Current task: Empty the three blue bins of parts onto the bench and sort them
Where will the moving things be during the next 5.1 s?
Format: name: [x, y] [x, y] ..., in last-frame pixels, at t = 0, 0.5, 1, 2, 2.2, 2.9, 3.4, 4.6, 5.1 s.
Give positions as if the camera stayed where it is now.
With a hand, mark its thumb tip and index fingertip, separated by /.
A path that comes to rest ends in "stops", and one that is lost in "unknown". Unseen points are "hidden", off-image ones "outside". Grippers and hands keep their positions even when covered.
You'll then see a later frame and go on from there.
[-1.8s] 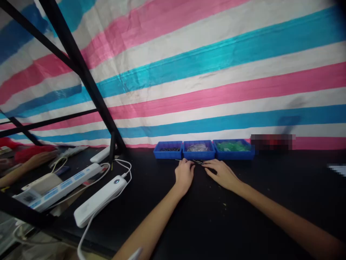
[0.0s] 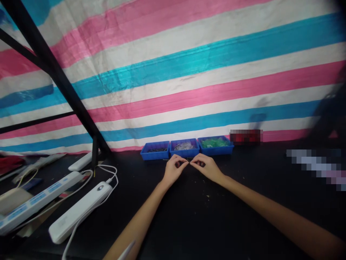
small thin wire part: [189, 162] [191, 160] [173, 147] hidden hidden hidden hidden hidden hidden
small thin wire part: hidden hidden hidden [183, 162] [183, 162] [185, 163] [184, 163] [187, 156] [172, 152]
left hand: [188, 163]/[188, 162] [175, 164]/[175, 163] [176, 164]/[172, 160] [179, 165]/[179, 165] [181, 164]/[180, 163] [184, 164]/[183, 164] [184, 164]/[183, 164] [177, 165]/[171, 160] [170, 163]/[169, 162]
right hand: [193, 164]/[192, 165] [195, 160]/[195, 160] [175, 149]/[173, 147] [189, 164]/[187, 161] [188, 164]/[185, 161] [188, 164]/[187, 162] [187, 164]/[186, 160] [189, 155]/[189, 155] [174, 155]/[172, 151]

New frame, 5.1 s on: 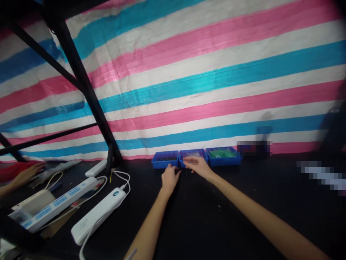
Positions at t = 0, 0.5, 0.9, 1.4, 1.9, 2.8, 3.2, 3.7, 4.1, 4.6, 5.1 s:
small thin wire part: hidden hidden hidden hidden hidden hidden [188, 169] [190, 171] [190, 168] [195, 164] [193, 165]
left hand: [180, 171]/[178, 171] [188, 170]/[188, 170] [193, 169]/[193, 169] [193, 168]/[192, 167] [192, 173]/[188, 168] [187, 174]/[186, 175] [188, 169]/[187, 171] [189, 168]/[188, 168] [189, 167]/[188, 167] [198, 178]/[197, 169] [192, 175]/[192, 174]
right hand: [184, 163]/[182, 159] [193, 170]/[191, 169] [192, 172]/[191, 174] [192, 173]/[191, 173] [197, 164]/[195, 167] [184, 157]/[182, 154] [190, 170]/[188, 168] [189, 175]/[189, 176] [191, 171]/[190, 172] [196, 162]/[195, 164] [196, 162]/[194, 162]

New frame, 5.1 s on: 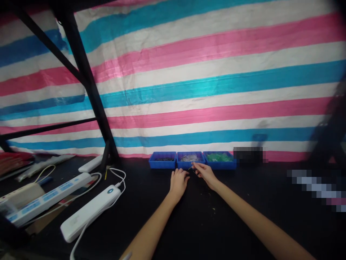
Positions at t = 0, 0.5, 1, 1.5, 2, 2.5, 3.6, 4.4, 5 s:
small thin wire part: hidden hidden hidden hidden hidden hidden [184, 176] [189, 170] [179, 158]
left hand: [189, 176]/[190, 176] [185, 176]/[183, 176] [185, 173]/[183, 176] [181, 166]/[180, 174] [187, 169]/[191, 167] [185, 177]/[182, 176] [182, 176]/[182, 177] [188, 172]/[187, 171] [196, 182]/[195, 174]
right hand: [194, 164]/[192, 164] [180, 156]/[178, 152] [189, 168]/[187, 166] [189, 169]/[187, 167] [173, 185]/[166, 174] [189, 172]/[185, 171] [186, 176]/[186, 175] [191, 167]/[190, 167] [180, 157]/[178, 156]

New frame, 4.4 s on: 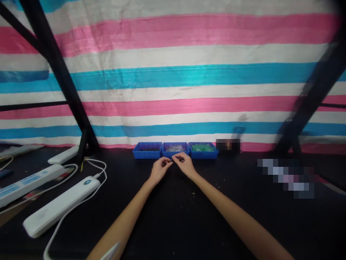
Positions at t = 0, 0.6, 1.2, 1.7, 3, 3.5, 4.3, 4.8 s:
small thin wire part: [172, 160] [163, 149] hidden hidden hidden hidden hidden hidden
small thin wire part: hidden hidden hidden [174, 163] [170, 155] [171, 150] hidden hidden
left hand: [171, 162]/[171, 161] [178, 171]/[179, 164] [176, 169]/[176, 164] [173, 163]/[174, 161] [169, 157]/[168, 158] [178, 168]/[177, 164] [181, 171]/[183, 165] [177, 168]/[178, 166]
right hand: [175, 157]/[174, 158] [164, 147]/[162, 147] [181, 162]/[178, 160] [176, 167]/[174, 163] [169, 154]/[168, 156] [172, 149]/[170, 151] [159, 149]/[156, 144] [182, 162]/[179, 159]

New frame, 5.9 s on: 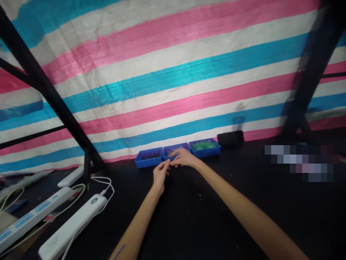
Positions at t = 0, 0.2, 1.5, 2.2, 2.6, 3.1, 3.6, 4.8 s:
blue plastic bin: [205, 149] [205, 149] [205, 149] [205, 149] [216, 173] [211, 170] [203, 164] [203, 164]
pile of green packets: [204, 146] [204, 146] [204, 146] [204, 146] [216, 168] [211, 168] [205, 181] [202, 185]
left hand: [170, 161]/[171, 161] [168, 161]/[169, 161] [184, 175]/[184, 173] [184, 175]/[185, 173] [187, 173]/[188, 164] [201, 182]/[199, 165] [202, 186]/[198, 167] [201, 193]/[196, 172]
right hand: [170, 164]/[169, 159] [169, 167]/[169, 169] [161, 155]/[160, 150] [202, 158]/[201, 152] [219, 156]/[218, 156] [214, 156]/[213, 156] [206, 170]/[202, 167] [210, 174]/[202, 166]

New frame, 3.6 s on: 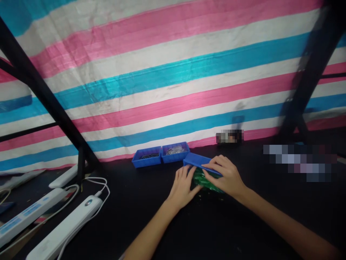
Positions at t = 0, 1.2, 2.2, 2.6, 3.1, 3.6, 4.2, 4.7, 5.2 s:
blue plastic bin: [204, 164] [203, 165] [200, 170] [202, 168] [202, 169] [204, 163] [218, 152] [208, 153] [204, 153]
pile of green packets: [206, 181] [202, 185] [198, 185] [199, 185] [198, 185] [200, 180] [208, 178] [217, 187] [217, 187]
left hand: [202, 186]/[198, 167] [201, 194]/[196, 172] [198, 189]/[193, 166] [203, 202]/[193, 167] [202, 196]/[193, 167] [199, 191]/[192, 167] [200, 193]/[195, 169] [202, 194]/[196, 168] [177, 170]/[174, 158]
right hand: [206, 170]/[202, 167] [211, 175]/[203, 166] [206, 181]/[199, 170] [207, 180]/[200, 166] [209, 185]/[201, 162] [214, 181]/[206, 150] [233, 145]/[234, 139] [216, 139]/[217, 138] [206, 155]/[205, 151]

